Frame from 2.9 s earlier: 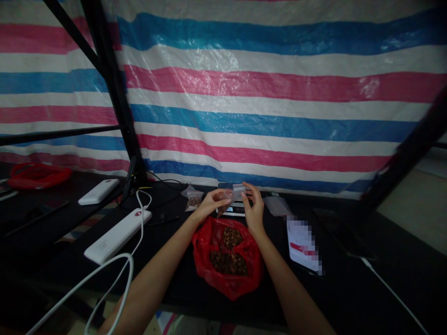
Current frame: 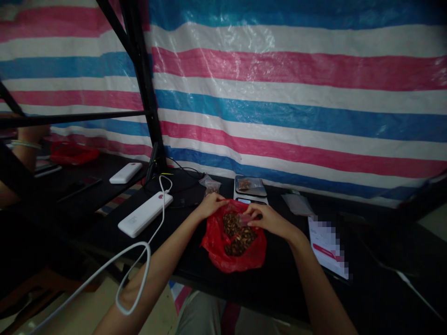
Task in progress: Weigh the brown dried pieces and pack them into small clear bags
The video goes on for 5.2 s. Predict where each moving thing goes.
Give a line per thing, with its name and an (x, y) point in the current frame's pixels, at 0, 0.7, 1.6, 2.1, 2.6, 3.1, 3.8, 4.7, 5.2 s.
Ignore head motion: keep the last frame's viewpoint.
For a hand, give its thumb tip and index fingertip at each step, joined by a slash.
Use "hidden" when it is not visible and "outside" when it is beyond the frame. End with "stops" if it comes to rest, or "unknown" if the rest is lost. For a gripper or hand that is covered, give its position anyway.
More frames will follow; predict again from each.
small clear zip bag of brown pieces: (249, 184) (249, 184) (249, 184) (249, 184) (257, 183) (248, 189) (245, 196) (252, 176) (249, 185)
small clear plastic cup: (245, 220) (230, 221) (260, 184) (282, 185) (279, 184) (275, 182) (259, 187) (273, 181) (277, 180)
red plastic bag of brown dried pieces: (235, 237) (227, 238) (233, 255) stops
left hand: (231, 201)/(225, 210) (230, 196)/(226, 206) (249, 218)/(251, 221) (249, 214)/(254, 212) (263, 192)/(259, 174) (258, 194)/(258, 179) (259, 203)/(259, 194) (262, 182)/(257, 169) (247, 214)/(249, 201)
right hand: (249, 225)/(246, 218) (235, 226)/(230, 217) (262, 192)/(264, 182) (284, 189)/(283, 187) (282, 189)/(282, 186) (280, 186)/(280, 183) (266, 188)/(264, 180) (281, 185)/(281, 179) (284, 185)/(278, 179)

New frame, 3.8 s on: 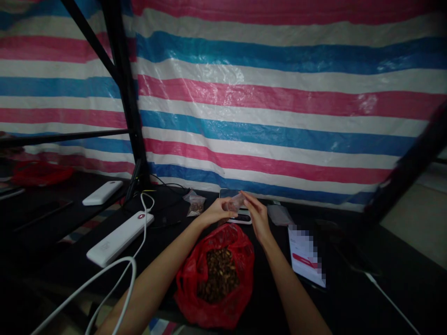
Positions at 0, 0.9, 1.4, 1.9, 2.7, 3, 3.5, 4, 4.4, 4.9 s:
small clear zip bag of brown pieces: (226, 210) (235, 190) (232, 198) (232, 198) (232, 198) (232, 198) (232, 198) (232, 198) (233, 196) (240, 197)
small clear plastic cup: (238, 200) (252, 193) (253, 193) (228, 257) (219, 232) (215, 235) (231, 208) (247, 199) (254, 197) (253, 195)
red plastic bag of brown dried pieces: (216, 275) (216, 275) (216, 275) (215, 278) (207, 246) (207, 247) (213, 259) (233, 264) stops
left hand: (239, 216)/(239, 207) (244, 195)/(239, 183) (228, 228)/(230, 214) (213, 251)/(213, 246) (208, 215)/(208, 217) (207, 215)/(207, 217) (219, 228)/(220, 229) (245, 234)/(246, 234) (237, 197)/(235, 188) (245, 204)/(242, 192)
right hand: (244, 201)/(243, 193) (260, 197)/(259, 191) (258, 197)/(254, 192) (236, 262)/(224, 251) (221, 242)/(214, 230) (220, 243)/(214, 230) (234, 215)/(229, 203) (247, 203)/(246, 195) (257, 200)/(257, 197) (259, 200)/(256, 197)

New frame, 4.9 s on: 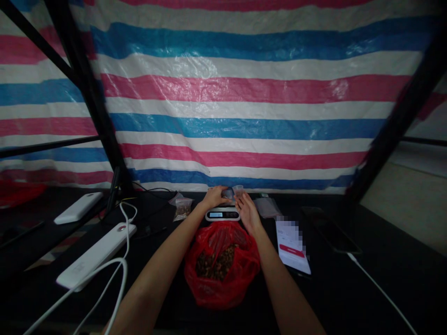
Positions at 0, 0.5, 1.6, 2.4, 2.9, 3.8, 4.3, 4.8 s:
small clear zip bag of brown pieces: (227, 195) (209, 209) (212, 207) (215, 195) (220, 196) stops
small clear plastic cup: (238, 192) (231, 194) (231, 193) (227, 195) (224, 201) (227, 246) (222, 244) (241, 186)
red plastic bag of brown dried pieces: (221, 263) (221, 263) (221, 263) (221, 263) (223, 267) (215, 255) (212, 252) (217, 266)
left hand: (231, 201)/(229, 189) (216, 206)/(218, 198) (215, 207)/(219, 199) (216, 193)/(218, 191) (225, 253)/(220, 244) (215, 229)/(219, 225) (215, 229)/(221, 227) (224, 243)/(223, 241)
right hand: (243, 196)/(241, 193) (237, 195)/(234, 189) (237, 195)/(236, 187) (234, 198)/(233, 193) (227, 207)/(228, 202) (231, 253)/(220, 242) (228, 253)/(226, 238) (241, 192)/(244, 185)

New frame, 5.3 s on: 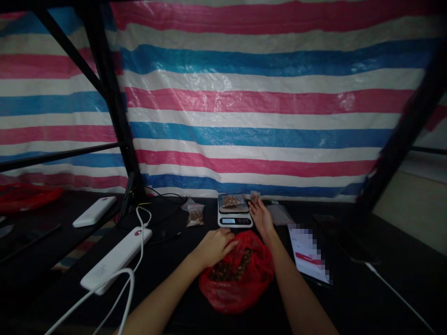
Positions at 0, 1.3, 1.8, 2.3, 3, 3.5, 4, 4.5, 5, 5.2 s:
small clear zip bag of brown pieces: (233, 201) (237, 200) (214, 215) (221, 217) (221, 218) (221, 220) (220, 219) (217, 210) (229, 199) (227, 200)
small clear plastic cup: (255, 196) (256, 195) (252, 196) (233, 200) (230, 205) (232, 205) (242, 201) (248, 198) (257, 198) (256, 198)
left hand: (238, 242)/(233, 246) (244, 202)/(241, 197) (221, 211)/(221, 209) (225, 216)/(227, 212) (225, 219)/(227, 211) (226, 220)/(228, 213) (225, 218)/(228, 211) (218, 205)/(218, 202) (232, 196)/(224, 183) (226, 206)/(225, 196)
right hand: (258, 200)/(257, 199) (260, 199)/(259, 193) (258, 200)/(256, 194) (241, 202)/(237, 194) (236, 205)/(234, 193) (238, 204)/(235, 194) (247, 201)/(245, 197) (252, 201)/(252, 199) (261, 200)/(259, 199) (260, 200)/(256, 198)

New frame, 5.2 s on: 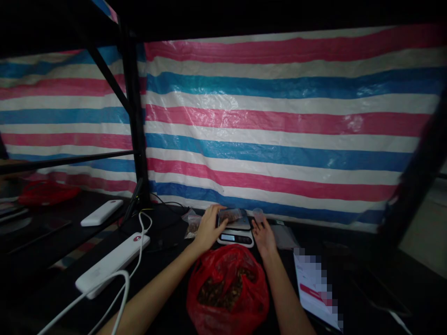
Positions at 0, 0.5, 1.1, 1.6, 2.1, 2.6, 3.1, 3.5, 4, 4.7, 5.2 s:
small clear plastic cup: (258, 216) (266, 217) (263, 225) (266, 226) hidden hidden hidden hidden hidden hidden hidden
left hand: (225, 221)/(225, 210) (225, 260)/(226, 258) (222, 260)/(225, 259) (221, 261)/(224, 260) (221, 259)/(224, 259) (220, 258)/(224, 259) (222, 257)/(224, 258) (220, 256)/(224, 256) (220, 253)/(223, 254) stops
right hand: (262, 218)/(259, 215) (266, 219)/(268, 220) (257, 225)/(263, 219) (265, 228)/(270, 216) (257, 228)/(251, 228) (248, 220)/(246, 214) (244, 217)/(243, 217) (245, 218)/(244, 219) (243, 210)/(242, 209) (241, 210)/(241, 212) (246, 212)/(246, 215)

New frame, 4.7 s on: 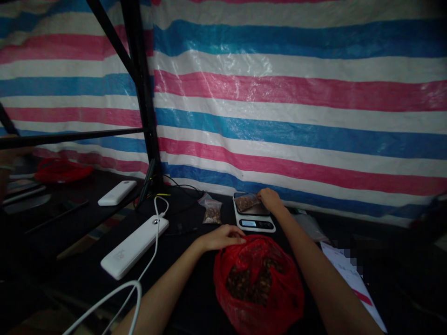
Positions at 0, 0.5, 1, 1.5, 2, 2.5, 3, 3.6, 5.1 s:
left hand: (247, 242)/(248, 241) (247, 242)/(249, 242) (245, 236)/(248, 241) (238, 221)/(234, 210) (234, 217)/(234, 210) (230, 213)/(234, 212) (232, 216)/(238, 218) stops
right hand: (261, 196)/(260, 198) (267, 199)/(266, 202) (277, 213)/(279, 215) (266, 200)/(262, 204) (259, 200)/(257, 199) (254, 202)/(253, 201) (254, 204)/(252, 203) (271, 203)/(271, 204) (251, 207)/(248, 198)

